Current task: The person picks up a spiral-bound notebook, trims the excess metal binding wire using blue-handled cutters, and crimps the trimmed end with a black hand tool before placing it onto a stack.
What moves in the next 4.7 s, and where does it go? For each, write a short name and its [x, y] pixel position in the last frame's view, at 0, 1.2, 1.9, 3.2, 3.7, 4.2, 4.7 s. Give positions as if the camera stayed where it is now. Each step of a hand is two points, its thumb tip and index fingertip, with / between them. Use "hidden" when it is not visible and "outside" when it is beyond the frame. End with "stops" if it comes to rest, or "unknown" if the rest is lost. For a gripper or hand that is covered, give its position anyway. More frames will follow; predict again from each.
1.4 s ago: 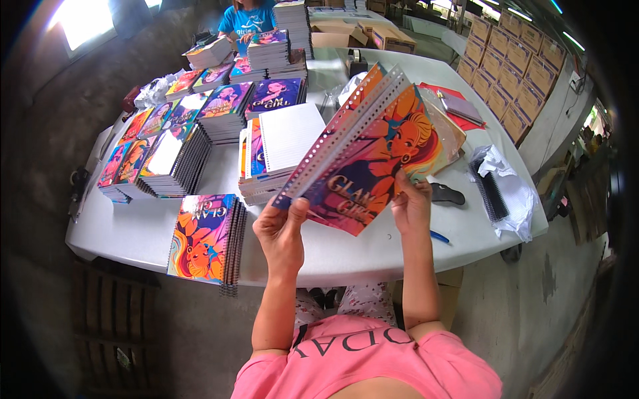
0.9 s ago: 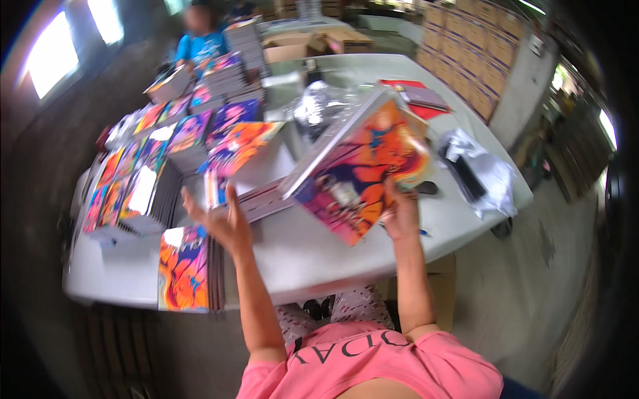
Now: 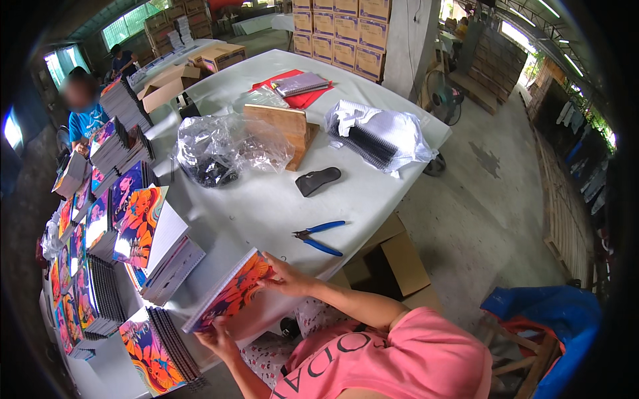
Glam Girl notebook: [232, 292] [244, 289] [244, 289] [231, 306] [228, 303] stops
bundle of black coils in white wrapping: [377, 142] [371, 133] [361, 147] [368, 134] stops
left hand: [218, 318]/[200, 314] [243, 292]/[237, 282] [244, 291]/[239, 272] [260, 294]/[247, 280] [252, 287]/[232, 280] [268, 276]/[245, 274] [276, 274]/[255, 270]
right hand: [260, 285]/[256, 255] [359, 151]/[368, 138] [326, 173]/[338, 153] [326, 158]/[323, 146] [272, 188]/[271, 184] [280, 260]/[270, 254] [280, 270]/[268, 264]

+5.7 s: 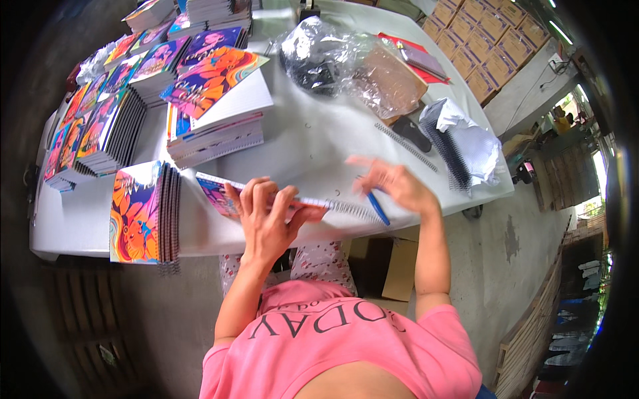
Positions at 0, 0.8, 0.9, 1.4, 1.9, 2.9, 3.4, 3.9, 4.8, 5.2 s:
Glam Girl notebook: [262, 199] [261, 204] [263, 202] [254, 196] [278, 201] [297, 201] [292, 202] [273, 160] [273, 172] [213, 184]
blue-handled cutters: [376, 204] [376, 204] [376, 204] [376, 204] [376, 204] [376, 204] [376, 204] [369, 196] [342, 197] [363, 193]
flat black hand tool: [411, 133] [333, 200] [369, 217] [323, 219] [295, 174] [252, 172] [340, 137] [321, 144] stops
black spiral binding coil: [349, 209] [348, 220] [351, 223] [373, 238] [337, 199] [302, 197] [291, 192] [283, 152] [259, 148] [186, 164]
left hand: [309, 209]/[295, 191] [324, 222]/[296, 213] [321, 220]/[293, 209] [319, 219]/[284, 176] [284, 206]/[250, 194] [274, 202]/[225, 171] [247, 185]/[232, 187] [263, 186]/[251, 167] [212, 184]/[176, 174] [144, 245]/[126, 226]
right hand: [371, 179]/[354, 168] [335, 202]/[322, 194] [346, 212]/[330, 206] [337, 206]/[320, 203] [316, 189]/[296, 171] [282, 178]/[259, 170] [356, 157]/[353, 133] [360, 207]/[365, 178] [342, 213]/[340, 186] [288, 167]/[295, 125]

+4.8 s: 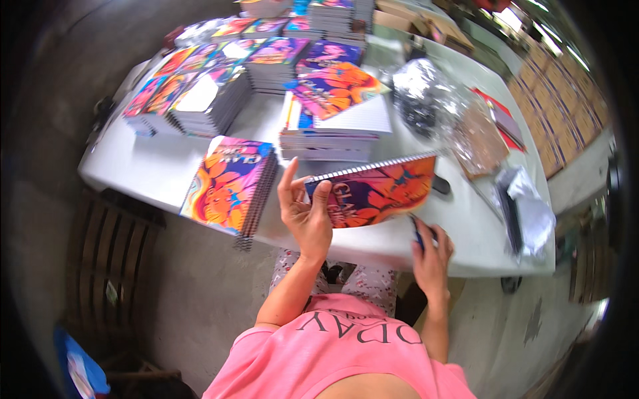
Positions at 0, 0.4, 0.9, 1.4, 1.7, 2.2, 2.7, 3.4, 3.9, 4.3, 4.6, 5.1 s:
Glam Girl notebook: [374, 192] [336, 182] [240, 182] [234, 182] [226, 179] stops
Glam Girl notebook: [336, 89] [336, 89] [336, 89] [336, 89] [336, 89] [367, 81] [368, 104] [385, 103] [370, 95] [379, 91] [386, 91] [426, 133]
blue-handled cutters: [419, 231] [444, 230] stops
black spiral binding coil: [371, 167] [317, 157] [203, 170] [198, 171] stops
left hand: [325, 183]/[293, 162] [245, 214]/[231, 190] [189, 211]/[178, 198] [180, 208]/[182, 199] [242, 159]/[226, 139] [314, 98]/[283, 88] [362, 118]/[331, 101] [360, 128]/[326, 107] [366, 129]/[324, 104] [347, 89]/[337, 82] [336, 94]/[328, 89] [370, 164]/[344, 135]
right hand: [415, 246]/[420, 221] [394, 191]/[403, 156] [254, 150]/[257, 125] [258, 146]/[257, 121] [397, 73]/[423, 71] [403, 84]/[411, 72] [382, 102]/[382, 106] [397, 103]/[402, 98] [384, 94]/[400, 84] [394, 102]/[400, 97] [404, 108]/[408, 96] [431, 165]/[447, 143]

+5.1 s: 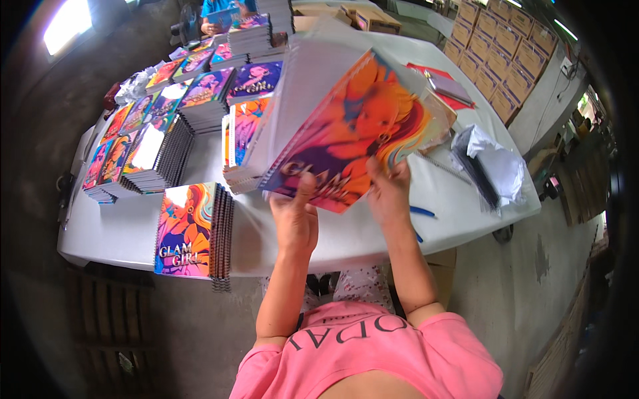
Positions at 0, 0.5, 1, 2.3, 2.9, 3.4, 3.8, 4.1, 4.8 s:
Glam Girl notebook: [344, 135] [319, 232] [330, 223] [313, 223] [321, 224] [320, 222] [315, 220] stops
flat black hand tool: [385, 170] [385, 170] [385, 170] [385, 170] [385, 170] [385, 170] [401, 172] [403, 220] [341, 190]
black spiral binding coil: [446, 170] [446, 170] [446, 170] [395, 216] [405, 220] [407, 230] [400, 226] [386, 225] [381, 207]
left hand: [307, 179]/[278, 157] [304, 245]/[272, 214] [344, 224]/[333, 209] [372, 221]/[359, 205] [359, 230]/[339, 206] [361, 225]/[336, 218] [366, 226]/[332, 216] [366, 225]/[334, 214] [340, 218]/[307, 202]
right hand: [369, 159]/[382, 131] [347, 238]/[350, 212] [368, 237]/[361, 210] [387, 221]/[380, 210] [389, 230]/[384, 215] [389, 194]/[379, 184] [395, 185]/[387, 179] [394, 198]/[387, 202] [361, 194]/[353, 188]

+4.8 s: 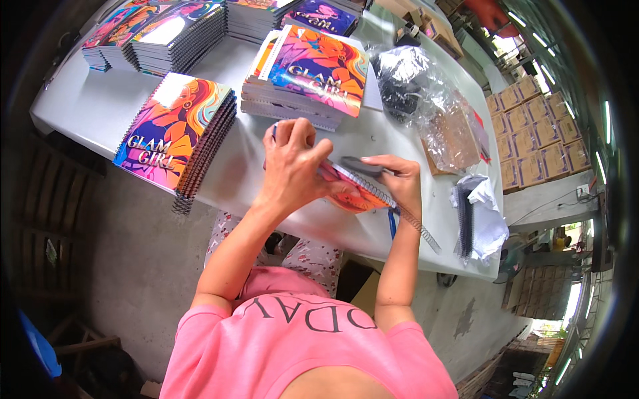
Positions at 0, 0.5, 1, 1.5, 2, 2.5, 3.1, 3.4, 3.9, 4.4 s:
Glam Girl notebook: [334, 182] [351, 199] [352, 193] [356, 194] [355, 158] [362, 159] [364, 161] [341, 161] [169, 143] [177, 89]
blue-handled cutters: [392, 221] [392, 221] [392, 221] [392, 221] [391, 221] [372, 211] [345, 223] [391, 221] [405, 226] [405, 226]
flat black hand tool: [362, 167] [409, 196] [369, 169] [342, 153] [419, 174] stops
black spiral binding coil: [394, 204] [391, 217] [363, 187] [360, 180] [365, 150] [377, 153] [381, 157] [345, 131] [135, 101] [222, 127]
left hand: [344, 192]/[322, 159] [359, 198]/[337, 160] [354, 185]/[326, 138] [345, 177]/[308, 137] [333, 165]/[330, 144] [331, 177]/[344, 152] [329, 180]/[341, 155] [276, 145]/[241, 110] [87, 190]/[68, 178] [61, 162]/[60, 144]
right hand: [375, 180]/[372, 170] [382, 183]/[374, 171] [371, 170]/[367, 155] [363, 163]/[350, 146] [382, 225]/[399, 209] [349, 219]/[359, 191] [353, 227]/[346, 204] [383, 225]/[396, 210] [270, 110]/[344, 34] [219, 56]/[246, 24]

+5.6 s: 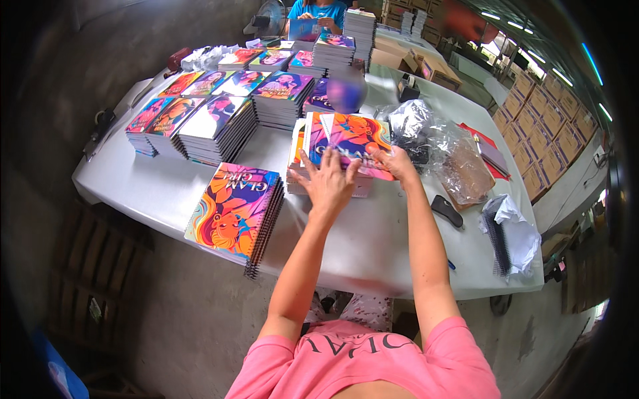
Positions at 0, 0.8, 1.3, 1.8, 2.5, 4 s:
Glam Girl notebook: [349, 145] [367, 236] [359, 236] [371, 242] [372, 241] [367, 246]
black spiral binding coil: hidden hidden hidden hidden [495, 244] [439, 264]
left hand: [358, 164]/[333, 153] [334, 231]/[294, 193] [344, 249]/[314, 211] [378, 244]/[381, 236] [385, 248]/[402, 234] [392, 259]/[395, 240]
right hand: [369, 148]/[376, 151] [402, 248]/[418, 220] [377, 257]/[384, 237] [465, 240]/[473, 222] [503, 232]/[501, 212] [447, 221]/[444, 205]

